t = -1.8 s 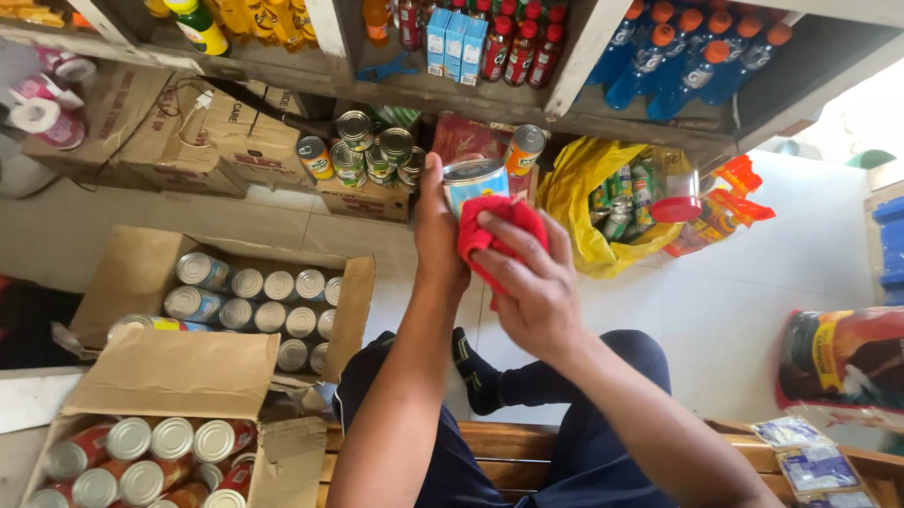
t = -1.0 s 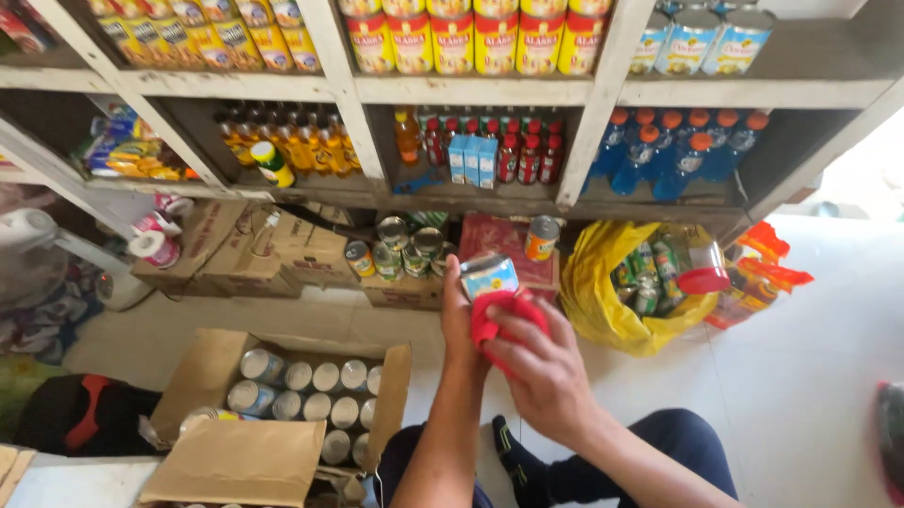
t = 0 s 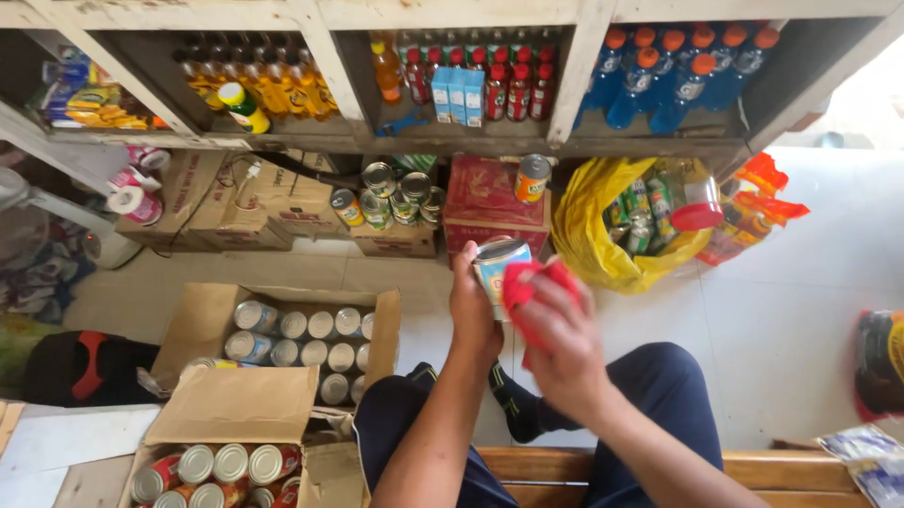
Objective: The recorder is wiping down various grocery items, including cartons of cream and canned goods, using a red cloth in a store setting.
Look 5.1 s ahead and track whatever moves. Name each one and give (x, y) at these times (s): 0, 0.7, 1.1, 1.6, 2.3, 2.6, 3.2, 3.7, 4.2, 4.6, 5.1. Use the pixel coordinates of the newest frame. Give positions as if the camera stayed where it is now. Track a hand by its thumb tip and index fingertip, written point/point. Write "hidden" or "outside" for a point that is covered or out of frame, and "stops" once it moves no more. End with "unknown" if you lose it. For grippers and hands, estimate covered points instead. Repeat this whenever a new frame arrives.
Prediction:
light blue labeled milk can: (499, 272) (515, 286) (509, 284) (506, 278) (494, 273) (508, 282) (497, 273) (510, 263) (506, 263) (521, 275) (519, 280)
red cloth: (537, 296) (548, 284) (541, 291) (541, 292) (527, 291) (533, 284) (529, 298) (558, 279) (539, 260) (555, 261) (551, 267)
left hand: (470, 240)/(498, 237) (492, 248)/(521, 242) (481, 249)/(511, 241) (466, 250)/(499, 241) (451, 252)/(482, 247) (466, 253)/(497, 249) (444, 243)/(480, 230) (498, 246)/(490, 230) (489, 242)/(491, 225) (501, 246)/(512, 232) (501, 251)/(515, 235)
right hand: (519, 319)/(512, 305) (540, 294)/(531, 277) (533, 295)/(531, 276) (531, 294)/(530, 275) (510, 308)/(507, 292) (520, 271)/(521, 250) (520, 291)/(520, 269) (549, 268)/(550, 246) (529, 272)/(527, 254) (544, 270)/(542, 252) (545, 280)/(541, 264)

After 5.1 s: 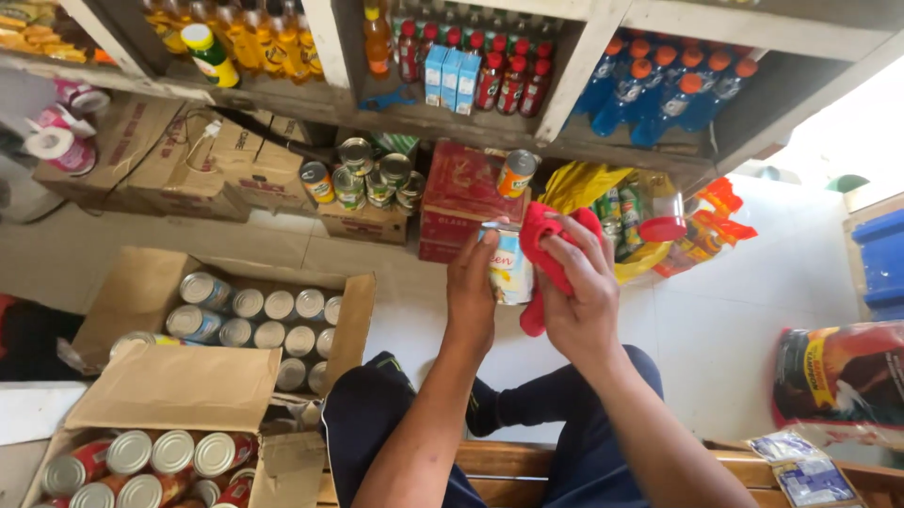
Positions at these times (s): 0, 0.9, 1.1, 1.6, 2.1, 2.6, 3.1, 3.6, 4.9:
light blue labeled milk can: (508, 265) (487, 259) (483, 258) (486, 258) (485, 263) (489, 266) (485, 267) (494, 265) (481, 274)
red cloth: (545, 254) (522, 270) (518, 269) (523, 270) (518, 276) (525, 268) (523, 266) (536, 260) (514, 284)
left hand: (494, 234)/(506, 219) (465, 230)/(484, 222) (460, 229)/(481, 223) (468, 225)/(491, 220) (467, 230)/(489, 231) (461, 233)/(488, 229) (455, 231)/(483, 226) (461, 230)/(493, 225) (454, 232)/(484, 231)
right hand: (537, 267)/(536, 250) (508, 277)/(518, 255) (505, 287)/(510, 266) (508, 284)/(512, 266) (514, 293)/(512, 279) (516, 277)/(517, 259) (515, 268)/(517, 250) (526, 260)/(529, 242) (503, 292)/(509, 274)

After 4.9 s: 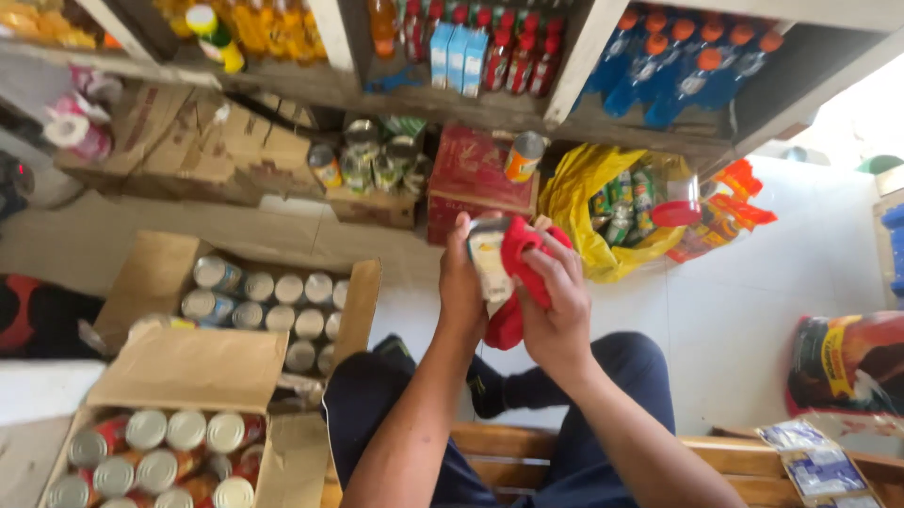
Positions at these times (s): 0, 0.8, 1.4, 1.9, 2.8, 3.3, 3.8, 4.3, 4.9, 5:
red cloth: (523, 271) (514, 270) (510, 289) (514, 283) (529, 281) (533, 260) (529, 248) (519, 255) (540, 256) (541, 257)
left hand: (463, 216)/(494, 215) (445, 207)/(477, 207) (443, 211)/(476, 208) (452, 212)/(487, 210) (446, 211)/(488, 207) (454, 216)/(496, 212) (454, 210)/(491, 201) (465, 207)/(494, 198) (456, 210)/(497, 200) (456, 209)/(499, 198)
right hand: (512, 279)/(518, 260) (498, 284)/(508, 261) (498, 301)/(505, 284) (501, 292)/(506, 274) (526, 272)/(532, 251) (522, 251)/(530, 228) (518, 240)/(522, 219) (511, 262)/(517, 246) (532, 246)/(544, 222) (531, 246)/(545, 223)

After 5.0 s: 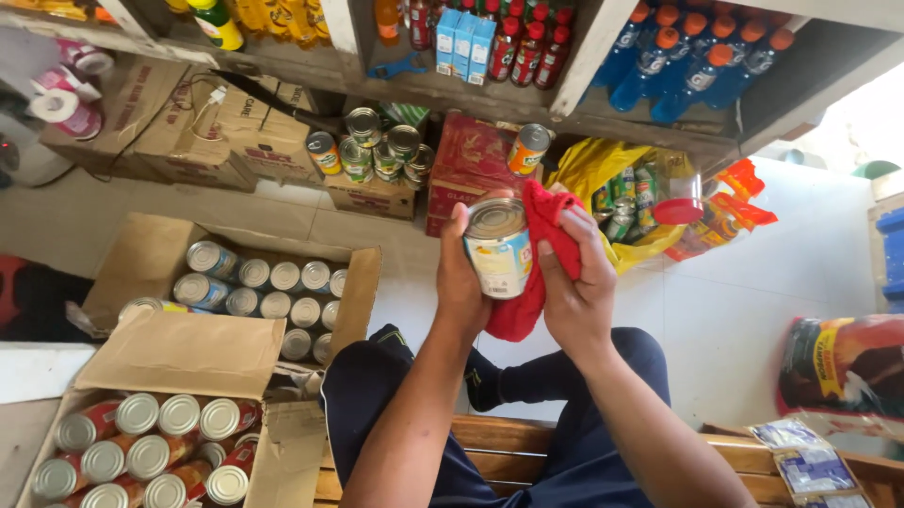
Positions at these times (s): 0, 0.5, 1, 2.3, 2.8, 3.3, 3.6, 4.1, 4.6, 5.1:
light blue labeled milk can: (499, 248) (493, 245) (492, 248) (501, 252) (500, 255) (497, 241) (495, 228) (480, 233) (487, 240) (486, 243)
red cloth: (544, 251) (529, 246) (528, 240) (531, 284) (537, 271) (540, 261) (522, 287) (513, 267) (522, 265) (523, 262)
left hand: (458, 200)/(501, 189) (460, 201)/(492, 190) (460, 207)/(492, 196) (480, 218)/(508, 202) (479, 221)/(504, 202) (459, 209)/(479, 194) (428, 218)/(478, 197) (436, 209)/(479, 205) (448, 205)/(478, 198) (446, 206)/(476, 199)
right hand: (534, 240)/(549, 216) (517, 249)/(530, 226) (515, 240)/(523, 216) (513, 300)/(527, 272) (518, 287)/(532, 260) (521, 272)/(533, 242) (507, 321)/(507, 286) (495, 287)/(498, 254) (505, 275)/(511, 242) (516, 261)/(527, 228)

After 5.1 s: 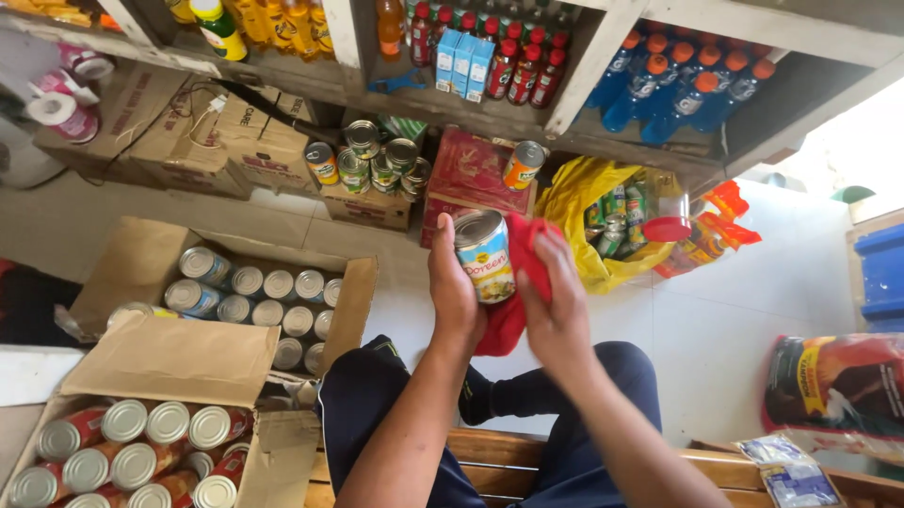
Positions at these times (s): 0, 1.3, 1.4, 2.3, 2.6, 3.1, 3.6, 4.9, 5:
red cloth: (521, 277) (532, 258) (528, 278) (524, 267) (519, 293) (537, 286) (523, 289) (519, 313) (526, 303)
left hand: (446, 221)/(475, 214) (465, 219)/(494, 211) (458, 223)/(486, 214) (438, 217)/(481, 216) (422, 218)/(465, 217) (405, 219)/(463, 207) (404, 210)/(452, 215) (454, 208)/(477, 212) (454, 211)/(478, 212)
right hand: (514, 275)/(525, 243) (528, 251)/(538, 218) (522, 278)/(539, 247) (512, 271)/(517, 245) (514, 300)/(519, 275) (538, 279)/(542, 255) (509, 302)/(511, 282) (507, 330)/(507, 317) (516, 314)/(518, 299)

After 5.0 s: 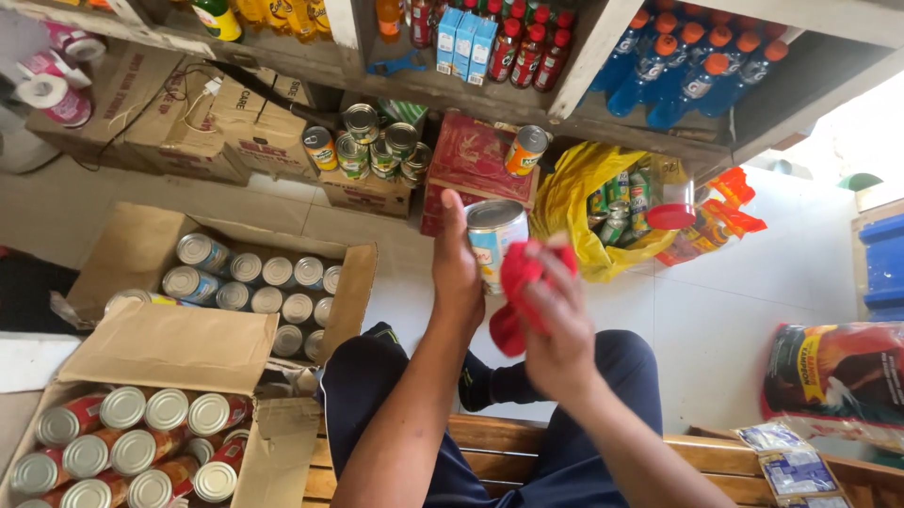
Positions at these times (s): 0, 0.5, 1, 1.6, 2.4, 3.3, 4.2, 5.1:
light blue labeled milk can: (496, 243) (493, 238) (483, 241) (491, 229) (484, 222) (522, 232) (506, 229) (529, 236)
red cloth: (524, 289) (519, 295) (517, 292) (530, 287) (512, 272) (595, 259) (523, 259) (562, 247)
left hand: (452, 196)/(477, 197) (445, 194)/(490, 200) (435, 193)/(484, 197) (499, 225)/(483, 193) (467, 210)/(482, 190) (556, 264)/(503, 160) (518, 254)/(512, 196) (543, 258)/(534, 173)
right hand: (515, 300)/(516, 285) (511, 304)/(518, 285) (507, 303)/(514, 280) (515, 308)/(524, 276) (490, 290)/(494, 270) (588, 254)/(636, 199) (500, 289)/(505, 227) (540, 230)/(547, 214)

